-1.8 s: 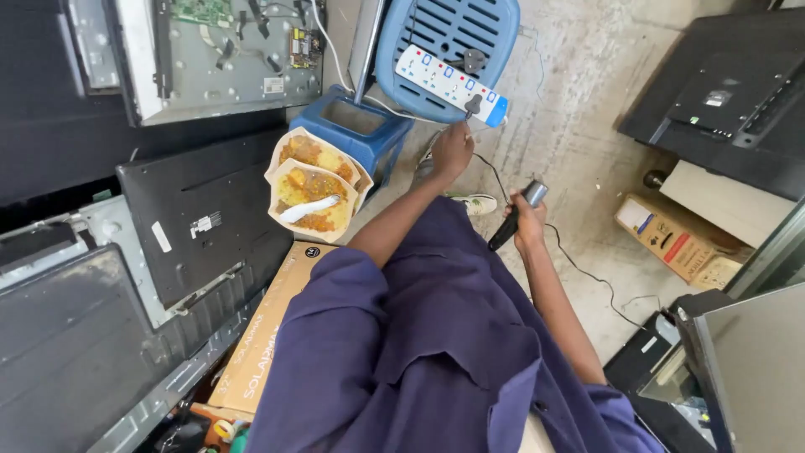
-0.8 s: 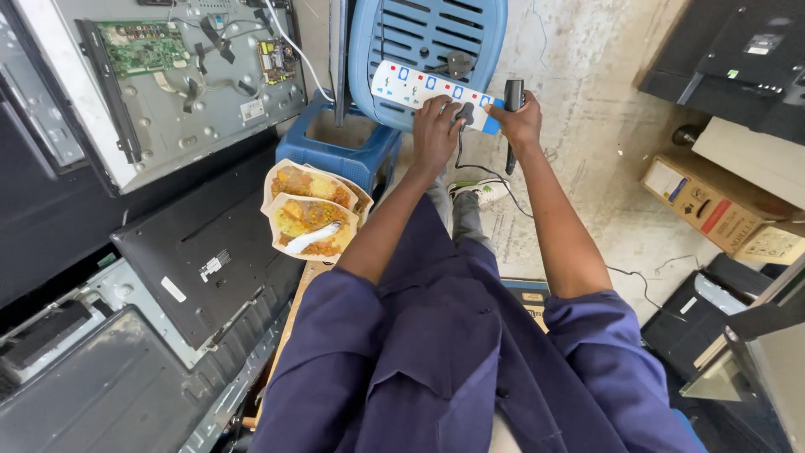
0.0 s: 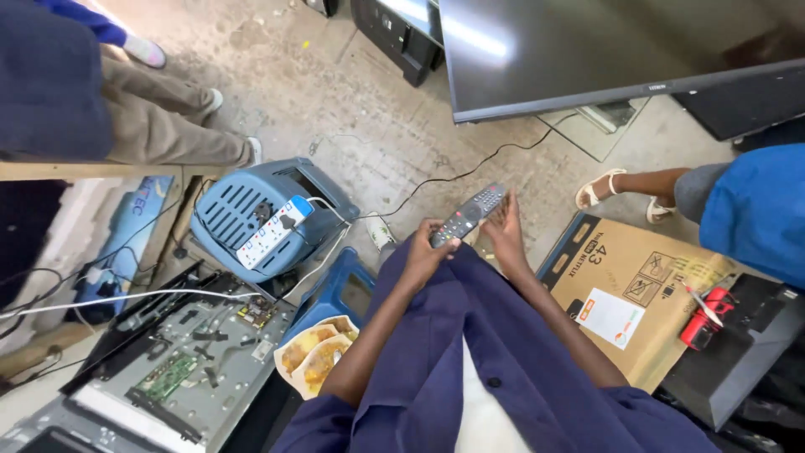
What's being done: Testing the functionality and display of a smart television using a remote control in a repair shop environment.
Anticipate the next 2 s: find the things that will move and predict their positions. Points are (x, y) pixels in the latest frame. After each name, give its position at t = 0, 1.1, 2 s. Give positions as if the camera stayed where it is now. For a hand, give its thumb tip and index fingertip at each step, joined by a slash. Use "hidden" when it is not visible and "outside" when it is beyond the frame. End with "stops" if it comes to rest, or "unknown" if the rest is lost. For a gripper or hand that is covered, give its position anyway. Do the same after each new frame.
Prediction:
black TV remote control: (468, 215) (532, 242) (512, 223)
left hand: (457, 238)/(445, 223) outside (628, 342)/(652, 358)
right hand: (478, 232)/(512, 186) (509, 213)/(506, 210) (496, 201)/(490, 203)

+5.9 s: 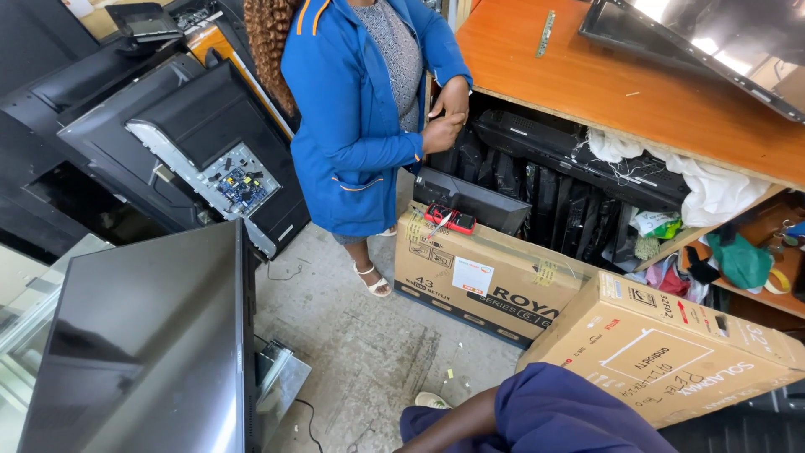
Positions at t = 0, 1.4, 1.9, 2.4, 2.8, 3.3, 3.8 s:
black TV remote control: hidden outside (261, 342) (306, 251) (348, 372) (368, 439) (354, 447)
right hand: outside outside (240, 323)/(236, 320) (322, 203)/(309, 206) (307, 339)/(303, 350) (320, 436)/outside outside/(321, 448)

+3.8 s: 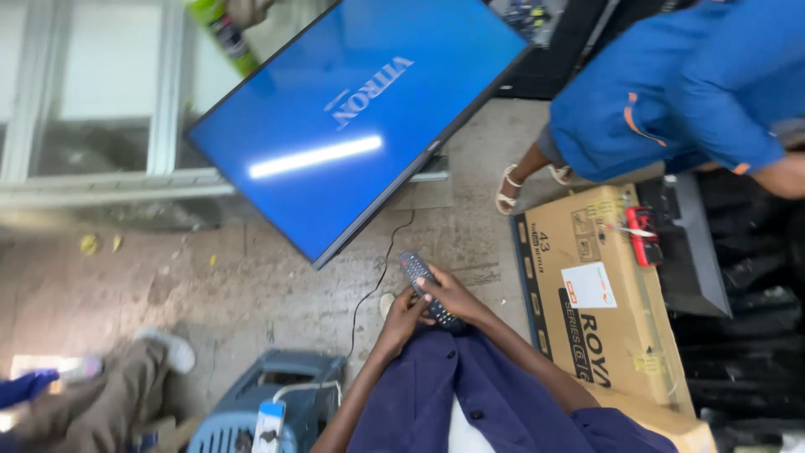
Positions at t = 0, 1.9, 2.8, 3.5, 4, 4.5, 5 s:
black TV remote control: (431, 291) (534, 262) (457, 298) (435, 307) (434, 306) (435, 304) (438, 298)
left hand: (435, 296)/(434, 286) (475, 202)/(473, 224) (446, 279)/(452, 268) (424, 294)/(425, 281) (426, 293)/(425, 284) (426, 291)/(425, 283) (357, 263)/(355, 259)
right hand: (418, 277)/(414, 265) (580, 293)/(560, 271) (452, 294)/(448, 303) (432, 302)/(432, 314) (431, 303)/(431, 315) (432, 300)/(432, 310) (435, 297)/(434, 307)

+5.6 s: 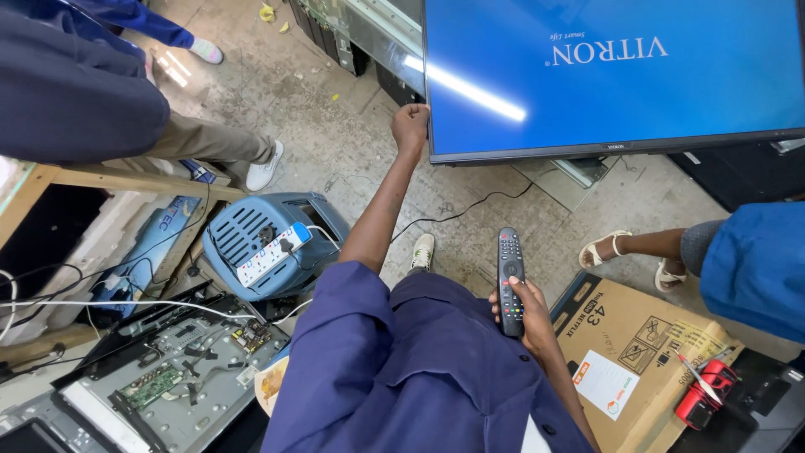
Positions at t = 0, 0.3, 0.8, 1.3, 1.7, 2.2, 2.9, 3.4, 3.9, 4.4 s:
black TV remote control: (511, 281) (509, 279) (510, 278) (500, 277) (485, 275) (491, 279) stops
left hand: (427, 107)/(429, 110) (426, 107)/(426, 110) (425, 95)/(428, 106) (416, 181)/(418, 181) (464, 228)/(480, 238) (480, 238)/(493, 245) (490, 251)/(497, 246) stops
right hand: (510, 278)/(496, 281) (509, 276)/(496, 281) (508, 275)/(495, 277) (499, 271)/(490, 278) (486, 269)/(476, 277) (491, 274)/(482, 274) stops

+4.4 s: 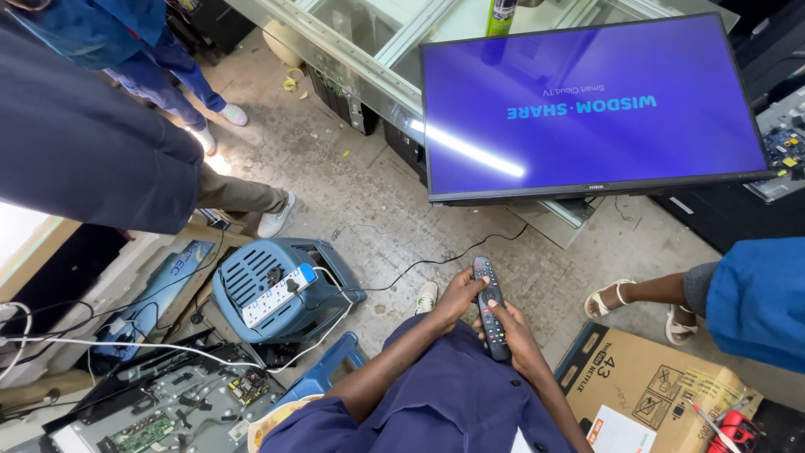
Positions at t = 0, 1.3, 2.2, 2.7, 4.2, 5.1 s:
black TV remote control: (491, 308) (502, 296) (489, 275) (488, 279) (504, 283) (573, 317)
left hand: (485, 280)/(491, 273) (422, 56)/(426, 50) (427, 48)/(423, 50) (426, 46)/(427, 46) (476, 252)/(486, 251) unknown
right hand: (488, 301)/(481, 307) (503, 288)/(492, 298) (492, 265)/(482, 274) (492, 269)/(481, 277) (505, 276)/(494, 284) (575, 332)/(553, 315)

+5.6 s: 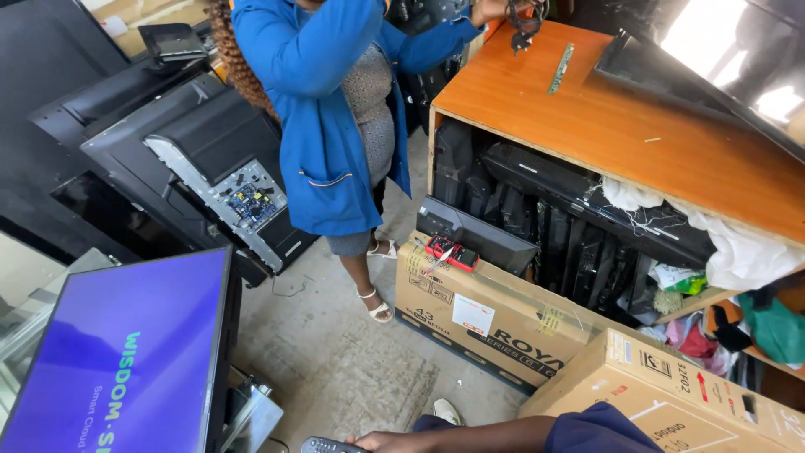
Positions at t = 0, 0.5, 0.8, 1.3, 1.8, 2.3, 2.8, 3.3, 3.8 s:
black TV remote control: (335, 447) outside outside outside outside outside outside outside outside

